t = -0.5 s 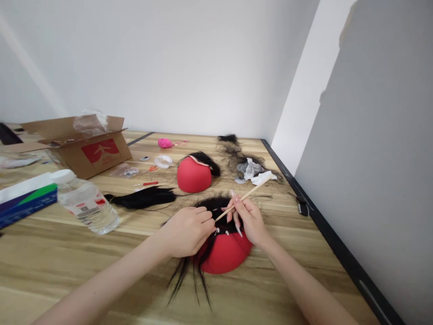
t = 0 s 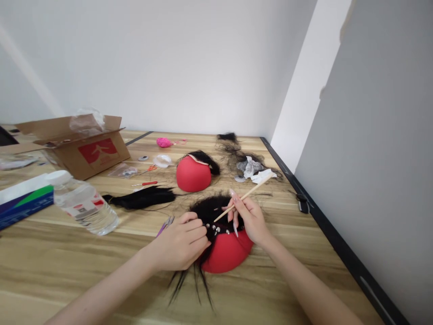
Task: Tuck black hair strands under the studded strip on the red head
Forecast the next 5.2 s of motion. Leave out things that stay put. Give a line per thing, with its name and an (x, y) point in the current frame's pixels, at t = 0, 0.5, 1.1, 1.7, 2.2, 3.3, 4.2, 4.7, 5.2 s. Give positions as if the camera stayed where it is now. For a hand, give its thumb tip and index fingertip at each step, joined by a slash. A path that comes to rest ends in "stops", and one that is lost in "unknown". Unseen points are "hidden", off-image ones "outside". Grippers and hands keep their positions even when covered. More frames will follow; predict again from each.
thin lock of black hair strands: (199, 261) (199, 258) (198, 257) (199, 256) (207, 249) (209, 249) (209, 248) (203, 248) (205, 241)
left hand: (207, 242)/(200, 251) (202, 235)/(197, 253) (209, 245)/(201, 261) (208, 248)/(203, 259) (209, 255)/(204, 270) (209, 254)/(205, 270) (209, 254)/(205, 267) (205, 238)/(206, 256) (205, 242)/(206, 254)
right hand: (233, 197)/(229, 210) (233, 197)/(230, 210) (234, 201)/(229, 209) (234, 200)/(228, 211) (233, 199)/(229, 211) (231, 202)/(225, 210) (228, 201)/(231, 211) (234, 195)/(235, 207) (236, 196)/(231, 202)

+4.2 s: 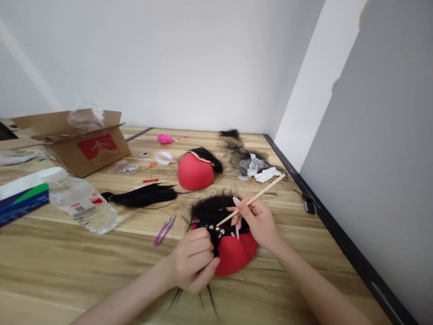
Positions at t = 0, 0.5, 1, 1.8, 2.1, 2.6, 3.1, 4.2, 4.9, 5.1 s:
thin wooden stick: (250, 201) (253, 196) (253, 197) (261, 190) (261, 196) (270, 209) (271, 223) (266, 213) stops
thin lock of black hair strands: (214, 252) (208, 253) (210, 245) (212, 243) (212, 244) (212, 251) (198, 246) stops
left hand: (214, 259)/(210, 273) (210, 242)/(211, 261) (210, 245)/(211, 258) (211, 247)/(211, 262) (211, 251)/(211, 265) (216, 269)/(212, 275) (223, 285)/(218, 286) (224, 286)/(213, 289) stops
right hand: (235, 202)/(236, 213) (241, 196)/(241, 208) (242, 196)/(237, 202) (250, 188)/(247, 194) (256, 189)/(253, 193) (256, 197)/(253, 197) (237, 212)/(234, 219) (229, 217)/(228, 230) (229, 218)/(226, 226) (231, 215)/(230, 232)

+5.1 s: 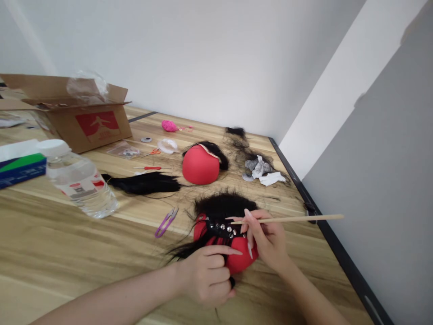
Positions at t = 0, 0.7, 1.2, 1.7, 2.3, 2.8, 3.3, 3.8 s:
thin wooden stick: (288, 219) (288, 219) (287, 220) (287, 219) (284, 215) (280, 211) (289, 222) (274, 208)
thin lock of black hair strands: (205, 241) (205, 241) (205, 241) (205, 241) (205, 240) (205, 241) (204, 253) (206, 251)
left hand: (235, 289)/(222, 289) (234, 286)/(222, 288) (235, 288)/(222, 290) (234, 287)/(222, 289) (235, 288)/(222, 288) (234, 289)/(224, 289) (236, 304)/(222, 303) (238, 302)/(227, 303)
right hand: (247, 217)/(243, 234) (246, 217)/(242, 234) (246, 217)/(244, 233) (245, 218)/(242, 230) (242, 217)/(245, 228) (258, 208)/(242, 222) (256, 221)/(244, 241) (257, 208)/(246, 228)

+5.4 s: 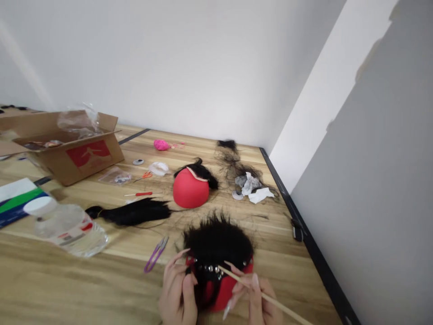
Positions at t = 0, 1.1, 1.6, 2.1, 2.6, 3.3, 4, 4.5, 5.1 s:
thin wooden stick: (264, 296) (223, 251) (231, 251) (230, 251) (229, 251) (230, 251) (230, 251) (232, 256) (232, 260)
thin lock of black hair strands: (204, 289) outside outside outside outside outside outside outside outside
left hand: (189, 279)/(198, 286) outside (213, 316)/outside outside outside outside outside outside outside
right hand: (254, 282)/(240, 288) (214, 248)/(215, 267) (221, 247)/(220, 266) (221, 246)/(220, 265) (219, 246)/(221, 266) (219, 248)/(221, 265) (223, 250)/(223, 264) (221, 255)/(226, 271) (218, 262)/(226, 273)

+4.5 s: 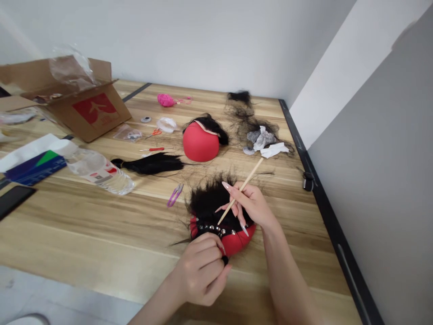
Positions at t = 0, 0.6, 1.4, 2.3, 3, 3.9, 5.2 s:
thin wooden stick: (240, 191) (240, 194) (240, 193) (241, 195) (244, 194) (245, 192) (282, 180)
thin lock of black hair strands: (223, 257) (222, 255) (225, 256) (224, 255) (223, 251) (220, 245) (221, 247)
left hand: (224, 266)/(221, 282) (223, 261)/(220, 279) (226, 261)/(224, 279) (225, 260)/(223, 276) stops
right hand: (229, 190)/(234, 203) (227, 194)/(234, 204) (227, 195)/(238, 205) (228, 195)/(241, 205) (231, 190)/(245, 205) (234, 186)/(239, 201) (268, 169)/(262, 176)

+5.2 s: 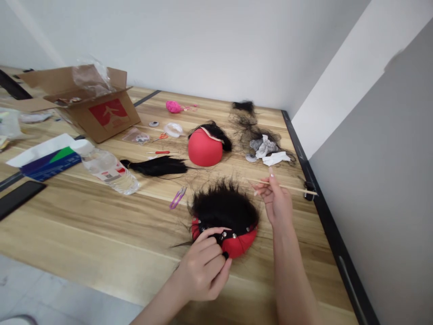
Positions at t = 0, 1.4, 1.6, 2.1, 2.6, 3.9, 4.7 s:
thin wooden stick: (283, 187) (261, 204) (266, 223) (225, 250) (265, 223) (258, 215) (241, 208)
thin lock of black hair strands: (222, 248) (211, 245) (207, 246) (207, 250) (212, 248) (209, 251) (216, 239)
left hand: (226, 259)/(224, 276) (205, 253)/(209, 260) (195, 246)/(200, 251) (199, 243)/(205, 240) (198, 246)/(207, 255) (179, 237)/(187, 252) (224, 254)/(221, 268)
right hand: (270, 176)/(264, 181) (249, 185)/(239, 187) (235, 213)/(229, 206) (215, 244)/(196, 241) (257, 212)/(239, 212) (245, 211)/(234, 206) (228, 206)/(225, 196)

